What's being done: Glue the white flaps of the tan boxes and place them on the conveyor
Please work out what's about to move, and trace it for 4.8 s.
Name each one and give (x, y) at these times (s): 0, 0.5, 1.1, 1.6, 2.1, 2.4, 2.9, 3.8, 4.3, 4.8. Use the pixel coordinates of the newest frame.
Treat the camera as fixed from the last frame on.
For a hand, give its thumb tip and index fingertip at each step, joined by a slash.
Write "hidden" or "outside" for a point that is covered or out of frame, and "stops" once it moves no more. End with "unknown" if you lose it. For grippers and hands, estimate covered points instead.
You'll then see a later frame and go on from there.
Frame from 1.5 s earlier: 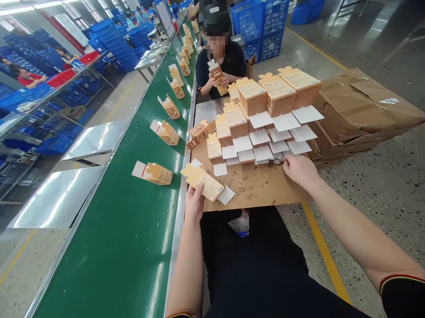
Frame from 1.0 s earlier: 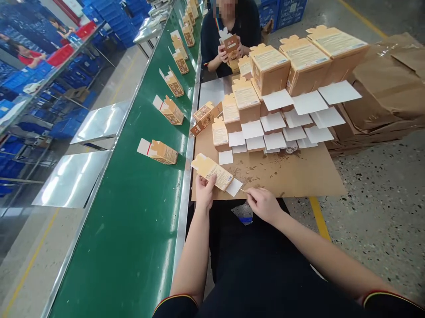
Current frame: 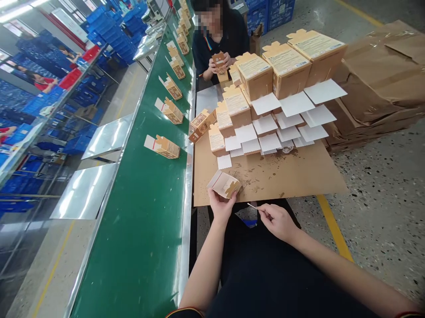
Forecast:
thin glue stick: (253, 206) (256, 200) (269, 203) (273, 195) (289, 148) (291, 148) (241, 191) (251, 208) (253, 201) (283, 191)
tan box with white flaps: (224, 184) (150, 197) (160, 116) stops
tan box with white flaps: (200, 125) (200, 125) (193, 136) (193, 153) (202, 167) (195, 176) (207, 177) (208, 183) (157, 187) (161, 152)
left hand: (235, 191)/(219, 185) (163, 199)/(137, 206) (197, 141)/(187, 138) (197, 181)/(199, 177) (198, 165)/(200, 165) (199, 177)/(198, 172) (218, 181)/(209, 174) (226, 188)/(206, 184) (176, 185)/(159, 188) (216, 182)/(215, 173)
right hand: (261, 210)/(257, 216) (262, 202)/(260, 208) (275, 207)/(270, 209) (280, 200)/(276, 203) (294, 153)/(291, 156) (295, 152)/(293, 155) (247, 193)/(243, 197) (259, 212)/(255, 216) (258, 204)/(256, 208) (288, 194)/(287, 198)

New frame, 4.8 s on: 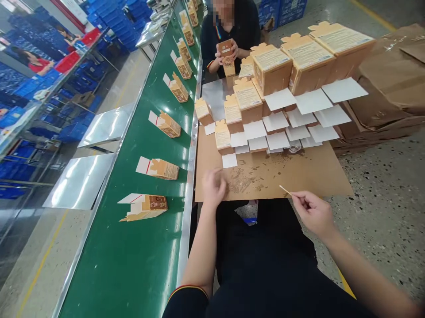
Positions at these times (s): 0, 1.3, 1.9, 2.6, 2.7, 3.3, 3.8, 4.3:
thin glue stick: (286, 191) (248, 187) (250, 192) (257, 198) (257, 197) (279, 191) (300, 174) (299, 148)
tan box with white flaps: (223, 139) (215, 166) (227, 172) (156, 191) (151, 199) (171, 134) stops
tan box with white flaps: (233, 113) (233, 113) (233, 113) (233, 113) (233, 113) (233, 116) (216, 153) hidden
left hand: (218, 178)/(217, 169) (222, 175)/(213, 168) (236, 183)/(218, 175) (179, 189)/(157, 195) (171, 195)/(148, 202) (232, 141)/(229, 146) (217, 181)/(214, 187) unknown
right hand: (291, 194)/(289, 198) (256, 190)/(251, 193) (255, 195)/(250, 200) (265, 202)/(261, 206) (265, 200)/(262, 204) (285, 195)/(282, 198) (307, 180)/(302, 181) (297, 147)/(303, 153)

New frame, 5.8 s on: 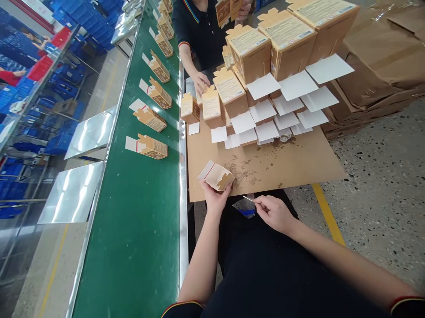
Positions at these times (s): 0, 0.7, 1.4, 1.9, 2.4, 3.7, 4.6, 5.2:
thin glue stick: (249, 199) (252, 191) (269, 187) (271, 180) (267, 172) (228, 184) (251, 192) (280, 183)
tan box with white flaps: (217, 176) (149, 197) (136, 114) stops
tan box with white flaps: (212, 108) (212, 108) (204, 126) (205, 158) hidden (203, 171) (159, 184) (142, 176)
left hand: (230, 183)/(211, 178) (167, 191)/(144, 199) (218, 144)/(214, 143) (204, 191)/(208, 185) unknown
right hand: (256, 203)/(252, 207) (257, 195)/(257, 199) (273, 191)/(271, 195) (276, 183)/(274, 188) (273, 176)/(272, 180) (234, 186)/(234, 191) (256, 195)/(256, 200) (283, 187)/(281, 190)

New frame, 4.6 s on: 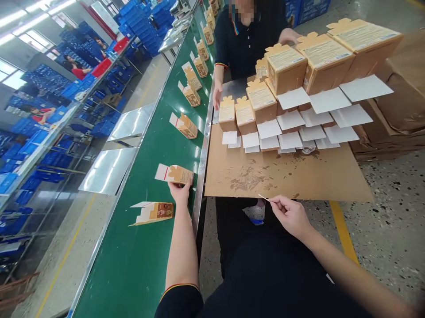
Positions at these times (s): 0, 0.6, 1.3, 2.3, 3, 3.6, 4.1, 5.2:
thin glue stick: (264, 198) (295, 194) (316, 192) (313, 188) (323, 192) (312, 152) (258, 177) (263, 195)
tan box with white flaps: (178, 175) (167, 165) (175, 152) (181, 146) (199, 94) stops
tan box with white flaps: (228, 113) (228, 113) (228, 113) (228, 113) (231, 145) (232, 166) (224, 163) (219, 170)
left hand: (191, 176)/(174, 173) (187, 170)/(173, 168) (180, 154)/(168, 152) (192, 157)/(180, 149) unknown
right hand: (269, 202)/(268, 207) (299, 198)/(296, 202) (320, 197)/(319, 199) (316, 194)/(316, 195) (328, 198)/(325, 198) (315, 154)/(316, 159) (267, 179)/(263, 182) (271, 201)/(268, 206)

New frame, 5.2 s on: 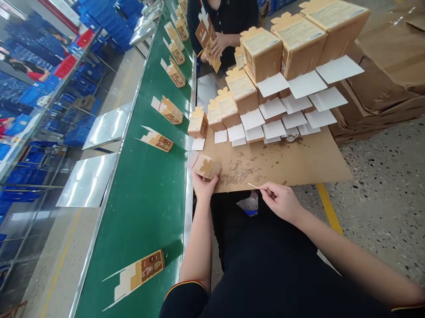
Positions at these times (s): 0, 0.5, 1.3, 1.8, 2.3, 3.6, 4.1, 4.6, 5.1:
thin glue stick: (254, 186) (262, 181) (302, 170) (294, 137) (239, 175) (261, 185) (275, 174) (285, 178) (289, 143)
tan box with white flaps: (206, 167) (151, 186) (163, 89) stops
tan box with white flaps: (197, 123) (197, 123) (193, 133) (204, 166) (204, 163) (153, 213) (157, 163) stops
tan box with white flaps: hidden hidden hidden hidden (199, 117) (199, 117) (199, 117) (198, 118) (200, 166)
left hand: (216, 174)/(199, 165) (163, 191)/(139, 197) (193, 137)/(187, 136) (215, 175)/(197, 162) (216, 170)/(196, 163) (175, 203)/(146, 213) (161, 194)/(141, 201) (195, 121)/(196, 126) (201, 172)/(196, 161)
right hand: (262, 191)/(260, 196) (269, 184)/(269, 190) (310, 174)/(304, 179) (291, 138)/(298, 144) (246, 178)/(244, 183) (265, 187)/(265, 193) (279, 177)/(279, 182) (291, 182)/(287, 186) (294, 148)/(295, 154)

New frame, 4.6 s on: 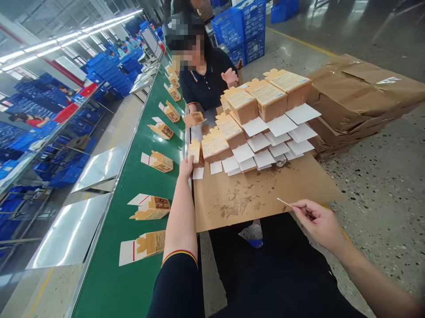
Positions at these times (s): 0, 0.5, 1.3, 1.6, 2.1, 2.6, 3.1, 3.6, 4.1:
thin glue stick: (284, 202) (281, 167) (240, 206) (248, 205) (260, 208) (265, 203) (269, 199) (290, 196) (289, 179)
tan box with white flaps: (194, 151) (199, 200) (217, 194) (218, 195) (223, 197) (155, 236) (154, 215) stops
tan box with white flaps: hidden (195, 160) (195, 160) (195, 160) (195, 160) (195, 160) (195, 160) (195, 165) (192, 196)
left hand: (191, 154)/(192, 157) (201, 205)/(194, 193) (227, 202)/(209, 191) (231, 204)/(216, 192) (233, 205)/(217, 193) (174, 229)/(149, 233) (172, 224)/(141, 231) (188, 160)/(189, 164) (187, 203)/(187, 207)
right hand: (291, 207)/(288, 210) (286, 171)/(288, 177) (246, 211)/(244, 216) (255, 209)/(252, 214) (268, 212)/(267, 217) (271, 207)/(271, 211) (276, 203)/(277, 206) (299, 201)/(296, 202) (294, 182)/(293, 184)

